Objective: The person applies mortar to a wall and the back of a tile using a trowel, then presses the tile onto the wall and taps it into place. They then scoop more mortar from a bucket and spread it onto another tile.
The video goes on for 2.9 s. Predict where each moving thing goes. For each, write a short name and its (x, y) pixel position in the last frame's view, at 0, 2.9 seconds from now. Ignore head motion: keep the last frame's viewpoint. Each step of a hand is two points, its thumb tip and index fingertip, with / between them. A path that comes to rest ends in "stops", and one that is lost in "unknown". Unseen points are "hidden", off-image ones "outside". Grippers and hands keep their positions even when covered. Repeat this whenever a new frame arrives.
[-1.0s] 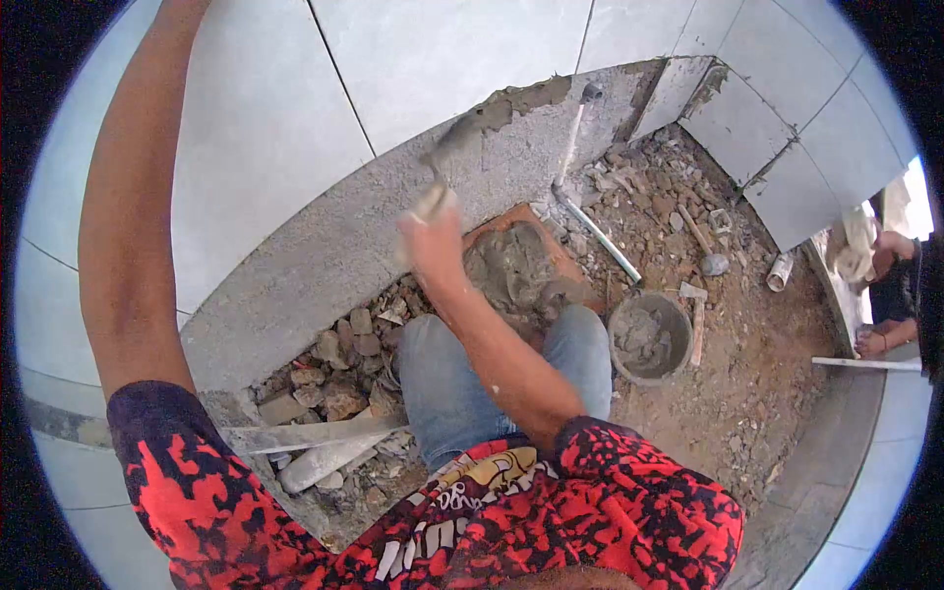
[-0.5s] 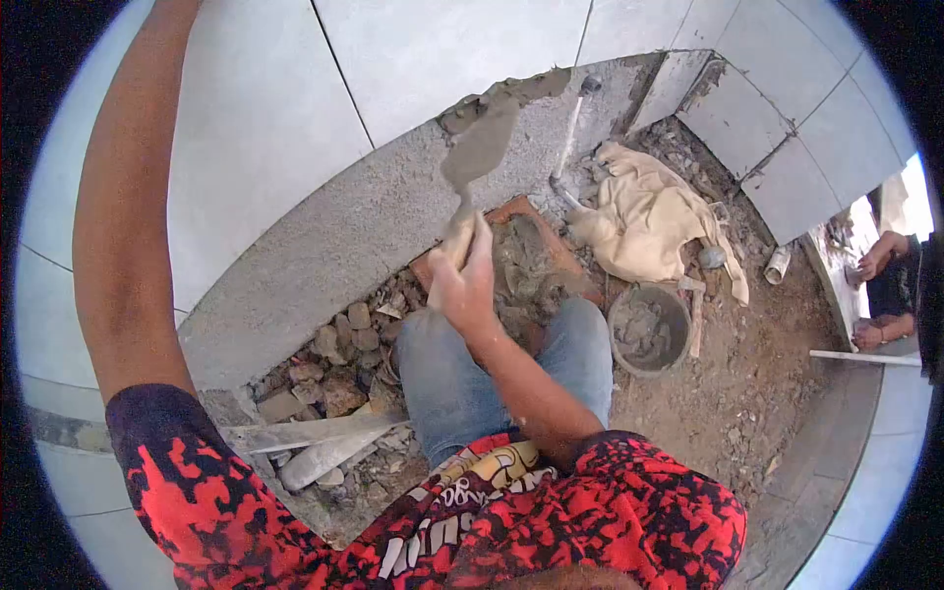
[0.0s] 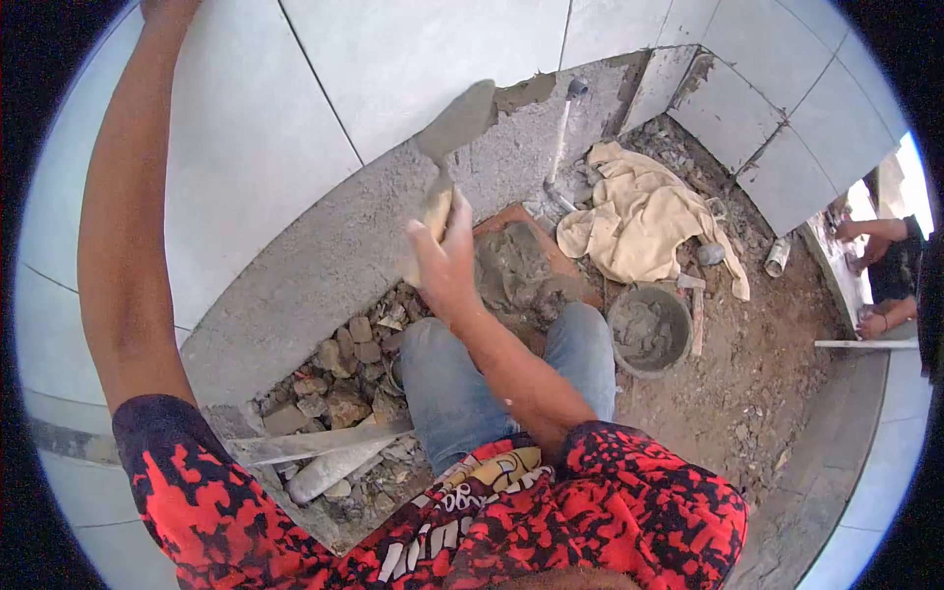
wooden-handled trowel: (445, 156) (646, 347)
right hand: (419, 219)/(457, 185) (645, 379)/(644, 373)

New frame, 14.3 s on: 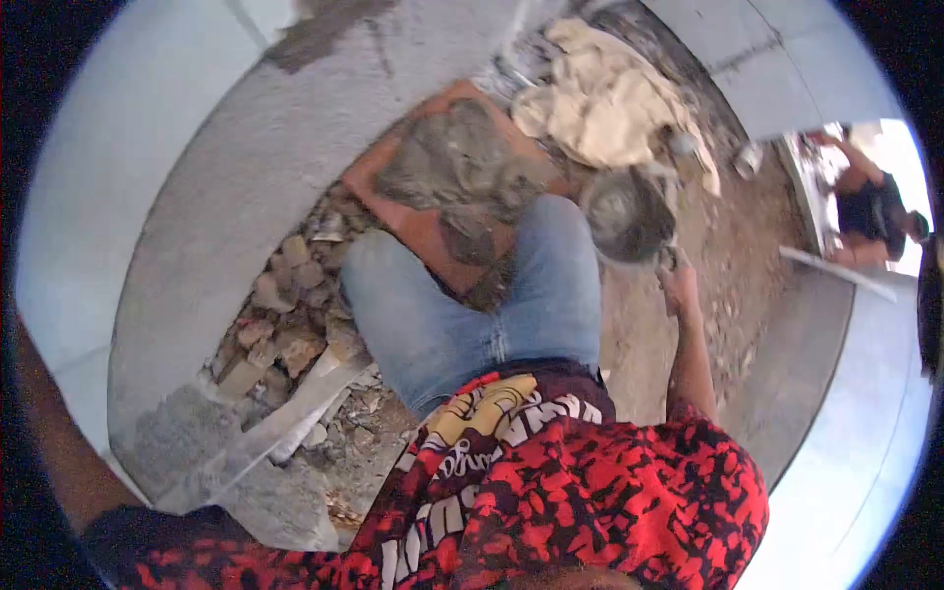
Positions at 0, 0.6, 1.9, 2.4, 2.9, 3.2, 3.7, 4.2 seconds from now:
right hand: (663, 271)/(668, 253) (662, 264)/(661, 255) (689, 219)/(684, 220) (675, 198)/(682, 183) (566, 181)/(572, 186) (565, 175)/(558, 175) (575, 184)/(567, 186) (588, 187)/(580, 187)

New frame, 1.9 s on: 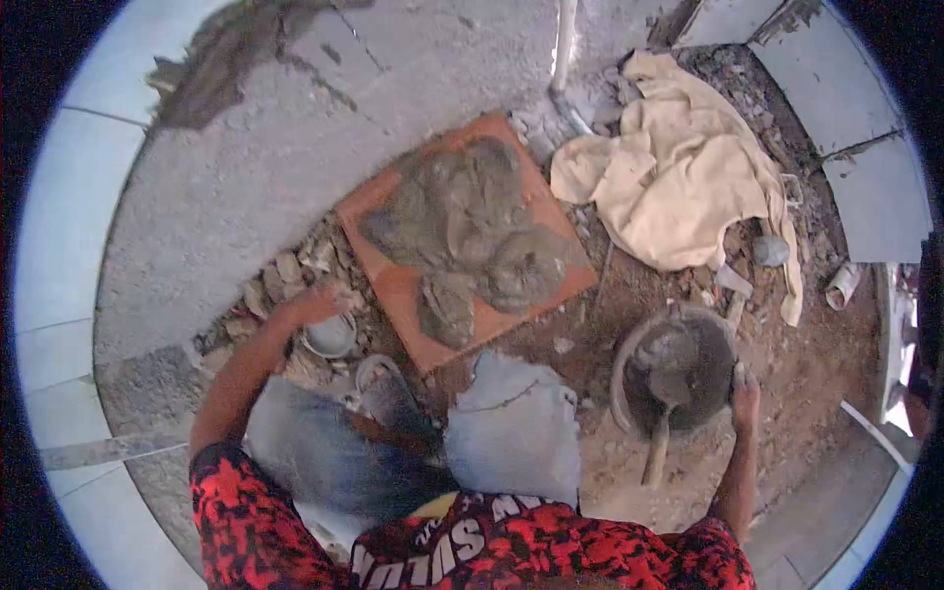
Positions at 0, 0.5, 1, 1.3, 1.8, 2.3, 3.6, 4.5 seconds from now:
terracotta-backed tile with mortar: (466, 239) (466, 239) (464, 241) (464, 239) (466, 249) (468, 258) (478, 253) (485, 248)
left hand: (348, 305)/(345, 293) (371, 290)/(373, 290) (359, 261)/(377, 260) (354, 244)/(373, 236) (354, 247)/(372, 241) (354, 252)/(369, 246) (367, 246)/(384, 242) (361, 252)/(367, 254)
right hand: (740, 367)/(736, 362) (702, 370)/(725, 345) (595, 273)/(608, 278) (597, 264)/(591, 260) (606, 278)/(597, 279) (614, 291)/(607, 287) (615, 289)/(607, 286) (685, 358)/(681, 338)

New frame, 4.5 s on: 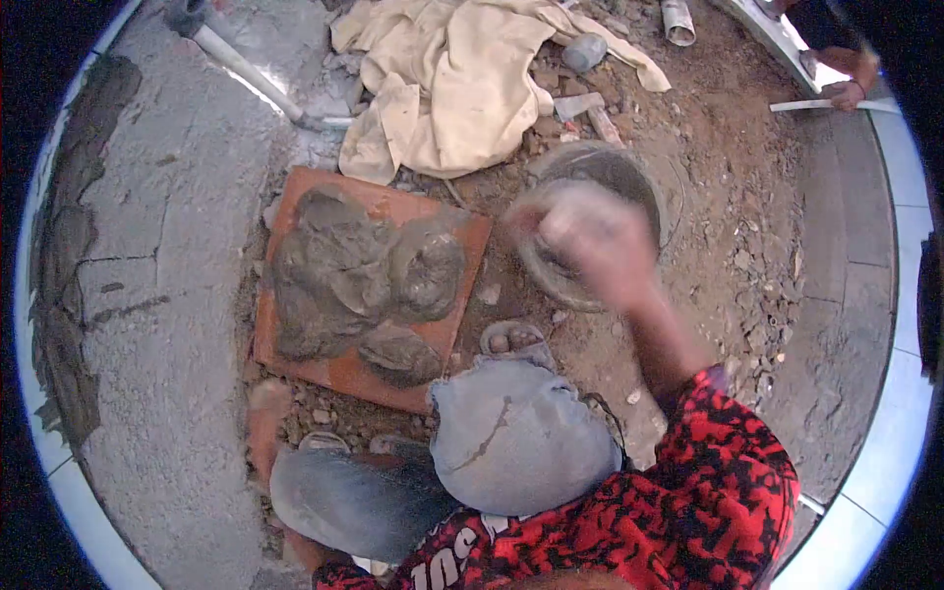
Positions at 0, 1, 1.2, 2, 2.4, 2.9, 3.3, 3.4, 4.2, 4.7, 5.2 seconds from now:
terracotta-backed tile with mortar: (373, 288) (373, 288) (373, 288) (373, 288) (373, 288) (373, 288) (373, 288) (373, 288) (354, 290) (356, 298) (351, 307)
small thin metal nail: hidden hidden (621, 102) (522, 106) (349, 149) (236, 340) hidden hidden hidden hidden hidden
left hand: (275, 388)/(284, 383) (150, 361)/(107, 300) (177, 314)/(139, 258) (384, 235)/(376, 216) (369, 205)/(347, 158) (258, 370)/(263, 348) (349, 423)/(354, 411) (351, 419)/(357, 409) (316, 384)/(318, 382) (300, 375)/(300, 370) (293, 378)/(290, 369)
right hand: (554, 216)/(539, 201) (632, 148)/(633, 137) (617, 109)/(619, 98) (597, 67)/(592, 57) (361, 139)/(348, 133) (228, 324)/(223, 311) (395, 270)/(393, 263) (418, 276)/(419, 266) (479, 239)/(476, 241) (488, 222)/(463, 224) (482, 226)/(449, 233)

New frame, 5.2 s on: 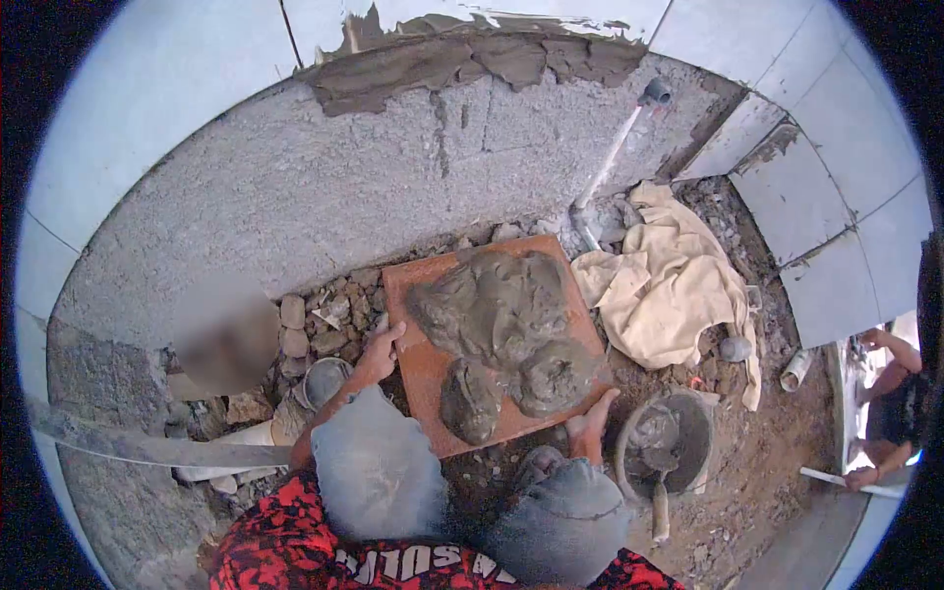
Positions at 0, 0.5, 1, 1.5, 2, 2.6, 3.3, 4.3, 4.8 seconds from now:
wooden-handled trowel: (659, 479) (659, 479) (659, 479) hidden hidden hidden hidden (666, 473) (602, 311)
terracotta-backed tile with mortar: (496, 342) (500, 339) (511, 357) (504, 338) (519, 326) (520, 315) (511, 326) (498, 339) (490, 338)
left hand: (401, 323)/(401, 316) (394, 316)/(396, 300) (400, 327)/(403, 314) (404, 321)/(408, 312) (405, 310)/(413, 315) (437, 316)/(434, 310) (416, 304)/(417, 298) (385, 293)/(397, 290) (382, 290)/(392, 289)
right hand: (617, 390)/(591, 374) (625, 386)/(607, 369) (654, 383)/(660, 362) (649, 351)/(648, 335) (681, 317)/(660, 296) (684, 311)/(673, 294) (660, 338)/(648, 333) (659, 522)/(675, 491) (627, 367)/(635, 343)

